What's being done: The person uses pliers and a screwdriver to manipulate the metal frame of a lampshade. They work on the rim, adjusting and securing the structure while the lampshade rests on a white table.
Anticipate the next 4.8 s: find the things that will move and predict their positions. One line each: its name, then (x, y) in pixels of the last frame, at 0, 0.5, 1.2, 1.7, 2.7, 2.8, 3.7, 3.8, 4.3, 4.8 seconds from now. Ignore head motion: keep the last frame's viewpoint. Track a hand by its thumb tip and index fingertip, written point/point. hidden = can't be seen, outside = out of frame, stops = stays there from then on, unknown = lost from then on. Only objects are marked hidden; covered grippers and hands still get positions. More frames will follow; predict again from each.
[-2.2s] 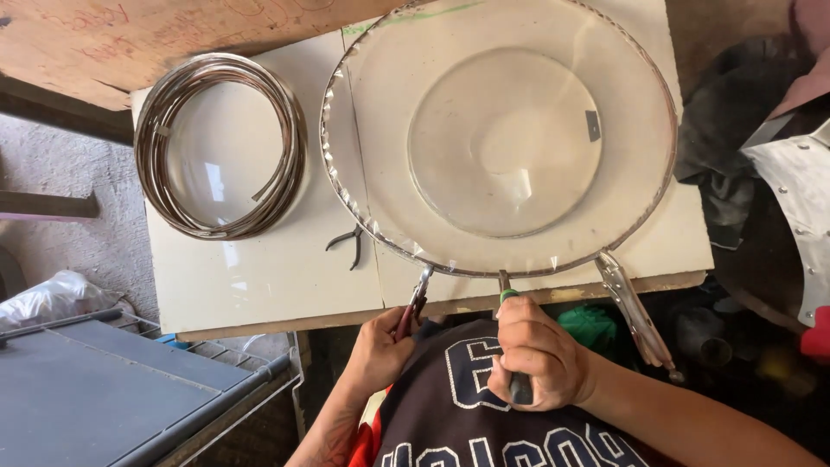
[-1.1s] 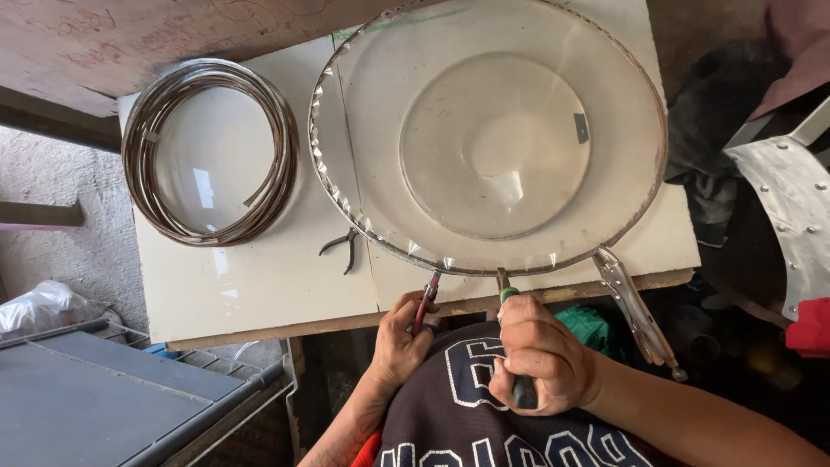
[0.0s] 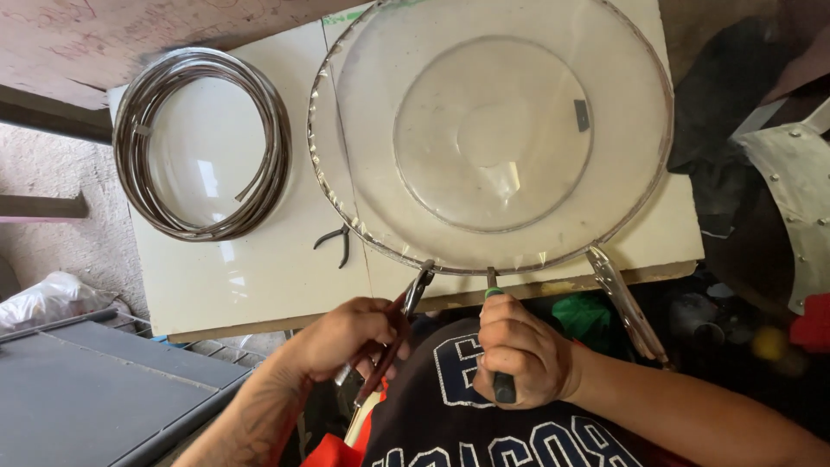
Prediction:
red-handled pliers: (403, 318) (396, 308) (417, 303) (399, 289) (394, 275) stops
green and black pliers: (498, 324) (501, 317) (500, 320) (505, 325) (545, 327) (551, 330) (586, 358) (572, 357) (529, 336) (514, 331)
silver locking pliers: (624, 305) (628, 297) (623, 302) (623, 305) (673, 292) (673, 291) (679, 291) (677, 291) (668, 291) (654, 292)
left hand: (389, 336)/(401, 343) (392, 305)/(394, 324) (404, 346)/(433, 312) (400, 294)/(390, 305) (460, 259)/(449, 279) (463, 260)/(456, 278) (464, 256)/(458, 280) (465, 256)/(454, 281) (468, 256)/(463, 276) (463, 258)/(467, 269)
right hand: (479, 357)/(487, 359) (485, 350)/(490, 352) (483, 357)/(491, 356) (489, 358)/(499, 356) (522, 377)/(549, 364) (530, 389)/(579, 360) (576, 434)/(613, 406) (567, 429)/(587, 407) (519, 403)/(544, 373) (510, 389)/(553, 345)

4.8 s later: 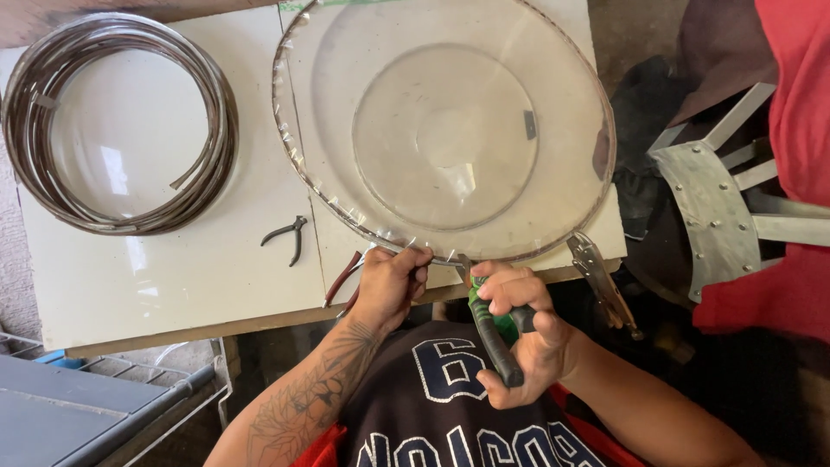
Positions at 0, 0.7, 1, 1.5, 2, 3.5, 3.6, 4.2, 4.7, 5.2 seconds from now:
green and black pliers: (494, 314) (493, 303) (492, 306) (479, 303) (505, 319) (503, 299) (503, 297) (496, 286) (480, 290) (454, 298)
silver locking pliers: (602, 282) (603, 282) (612, 279) (613, 277) (613, 280) (604, 279) (603, 279) (592, 274) (577, 275) (546, 272)
left hand: (428, 253)/(432, 263) (431, 253)/(430, 266) (435, 248)/(437, 260) (436, 245)/(431, 269) (436, 246)/(430, 271) (433, 249)/(429, 268) (431, 250)/(430, 267) (429, 253)/(424, 266) (426, 272)/(424, 274) (364, 311)/(339, 288)
right hand: (485, 373)/(539, 321) (483, 370)/(513, 296) (474, 389)/(511, 326) (461, 376)/(453, 379) (476, 403)/(516, 365) (504, 349)/(535, 279) (506, 343)/(523, 284) (487, 320)/(520, 294) (470, 320)/(500, 303) (436, 316)/(459, 304)

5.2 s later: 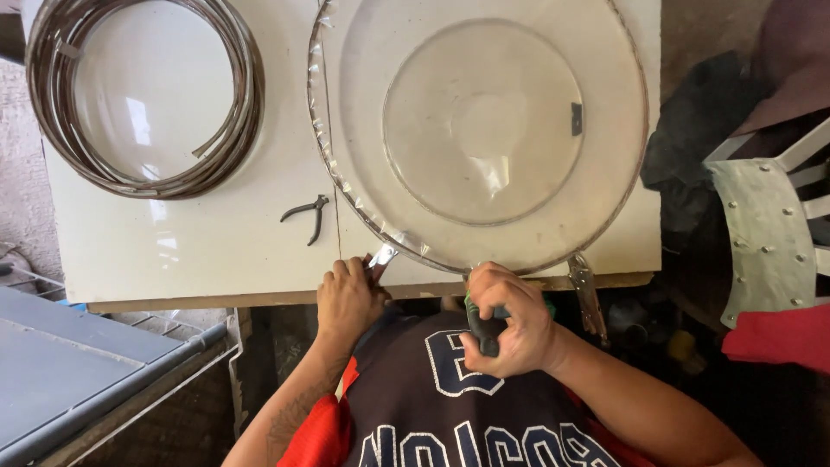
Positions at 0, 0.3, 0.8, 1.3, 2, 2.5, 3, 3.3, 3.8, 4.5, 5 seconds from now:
clear round lampshade with metal rim: (479, 117) (478, 119) (488, 133) (499, 137) (493, 127) (494, 131) (498, 125) (507, 130) (511, 130) stops
red-handled pliers: (372, 271) (369, 279) (347, 243) stops
green and black pliers: (482, 311) (482, 312) (532, 290) (458, 321) (399, 276) (356, 247) (367, 275) (397, 303) (432, 307) (436, 301) (439, 307)
silver locking pliers: (587, 297) (582, 299) (570, 309) (560, 317) (555, 310) (557, 313) (583, 308) (596, 311) (590, 313) (596, 310) (600, 314)
left hand: (380, 298)/(357, 273) (377, 303)/(368, 286) (362, 267)/(340, 245) (429, 248)/(451, 280) (409, 298)/(402, 295) (359, 276)/(363, 245) (382, 304)/(375, 296) (391, 341)/(409, 323) (433, 347)/(431, 337) (440, 338)/(437, 330) (445, 337)/(444, 335)
right hand: (461, 328)/(487, 319) (463, 326)/(489, 325) (511, 302)/(538, 290) (438, 330)/(448, 310) (492, 277)/(492, 287) (487, 273)/(485, 284) (490, 269)/(492, 270) (487, 273)/(500, 273) (478, 265)/(492, 258) (454, 257)/(458, 267) (468, 250)/(464, 276)

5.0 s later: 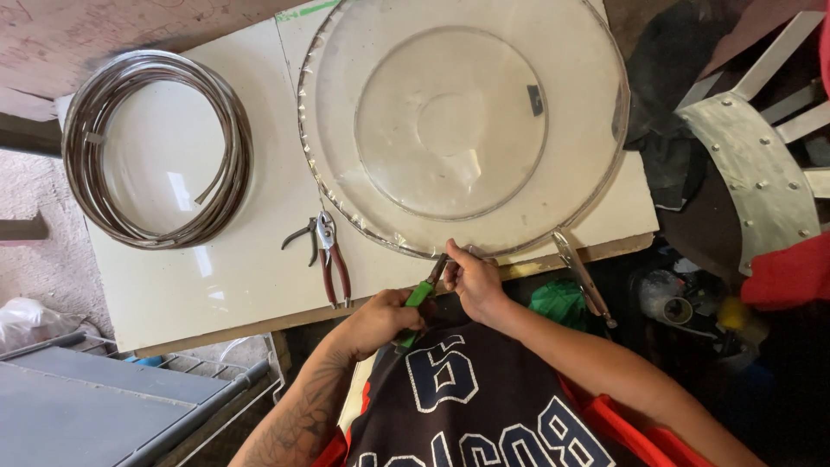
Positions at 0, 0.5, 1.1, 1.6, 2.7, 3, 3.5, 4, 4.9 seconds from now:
clear round lampshade with metal rim: (462, 118) (466, 116) (464, 116) (457, 115) (462, 114) (478, 108) (443, 127) (451, 121) (463, 116)
green and black pliers: (419, 297) (432, 293) (435, 293) (430, 305) (433, 307) (450, 302) (424, 311) (427, 307) (442, 304)
silver locking pliers: (582, 278) (586, 274) (575, 276) (573, 283) (581, 286) (585, 283) (565, 290) (573, 287) (578, 273)
left hand: (427, 323)/(430, 323) (443, 302)/(443, 314) (447, 286)/(440, 297) (449, 288)/(444, 307) (439, 284)/(447, 296) (462, 278)/(472, 290) (435, 288)/(441, 302) (437, 283)/(439, 302) (448, 286)/(455, 309)
right hand: (448, 240)/(449, 266) (453, 238)/(452, 269) (452, 245)/(451, 272) (447, 250)/(445, 275) (458, 282)/(450, 291) (506, 246)/(494, 255) (634, 183)/(632, 204) (631, 205)/(655, 197) (454, 254)/(454, 260)

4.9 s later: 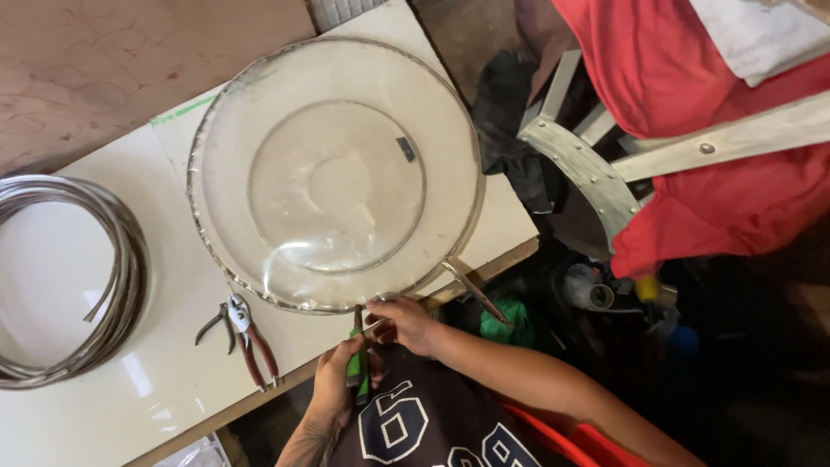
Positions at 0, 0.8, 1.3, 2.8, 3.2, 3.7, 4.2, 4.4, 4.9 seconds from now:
clear round lampshade with metal rim: (335, 178) (357, 186) (322, 205) (327, 183) (324, 183) (317, 181) (311, 180) (304, 180) (310, 175)
red-handled pliers: (250, 340) (250, 340) (250, 340) (247, 335) (267, 352) (320, 357) (321, 348) (323, 344) (327, 337)
green and black pliers: (358, 354) (383, 349) (367, 354) (368, 342) (370, 340) (377, 342) stops
silver locking pliers: (473, 291) (472, 309) (440, 317) (456, 297) (452, 297) (449, 291) (452, 287) (449, 285) (472, 286)
left hand: (360, 335)/(372, 356) (382, 324)/(377, 332) (347, 341)/(351, 364) (278, 349)/(239, 345) (284, 371)/(277, 376) (317, 386)/(322, 379) (319, 374)/(322, 365) (322, 367)/(327, 354) (327, 354)/(335, 348)
right hand: (366, 302)/(369, 308) (373, 313)/(379, 332) (358, 316)/(365, 339) (343, 335)/(361, 342) (349, 331)/(361, 340) (360, 328)/(363, 341) (364, 325)/(366, 344) (365, 323)/(363, 345) (371, 327)/(352, 350)

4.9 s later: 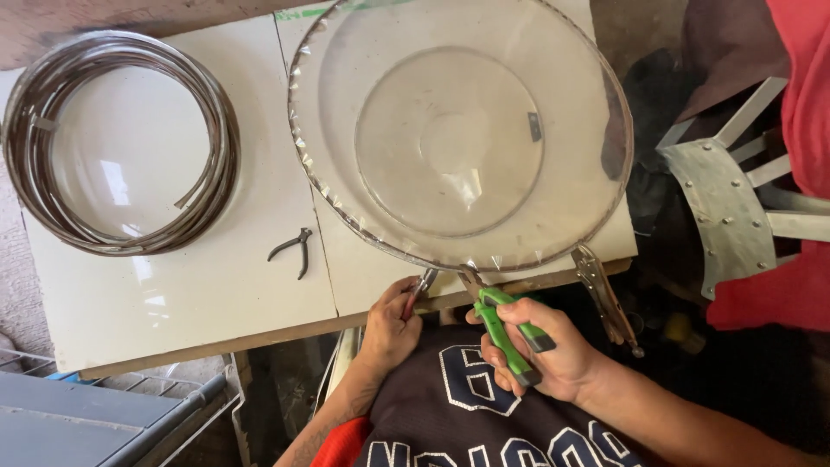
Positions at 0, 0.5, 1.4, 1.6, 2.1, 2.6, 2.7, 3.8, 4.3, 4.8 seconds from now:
red-handled pliers: (415, 297) (418, 299) (415, 302) (416, 302) (406, 307) (404, 301) (398, 304) (334, 278) (337, 271) (352, 283)
green and black pliers: (503, 322) (501, 318) (484, 318) (484, 318) (478, 317) (468, 318) stops
silver locking pliers: (604, 297) (601, 295) (585, 296) (586, 297) (578, 297) (570, 297) (570, 298) (564, 293) (568, 285) (568, 286)
left hand: (411, 313)/(419, 310) (413, 324)/(418, 320) (411, 318)/(409, 326) (410, 320)/(410, 326) (401, 341)/(408, 333) (397, 338)/(395, 344) (387, 343)/(390, 345) (330, 300)/(326, 305) (334, 286)/(335, 293) (339, 306)/(332, 315)
right hand: (502, 310)/(468, 324) (498, 307)/(471, 321) (484, 306)/(456, 323) (483, 305)/(455, 323) (476, 304)/(453, 323) (464, 308)/(444, 319) (463, 308)/(443, 320) (450, 306)/(442, 316) stops

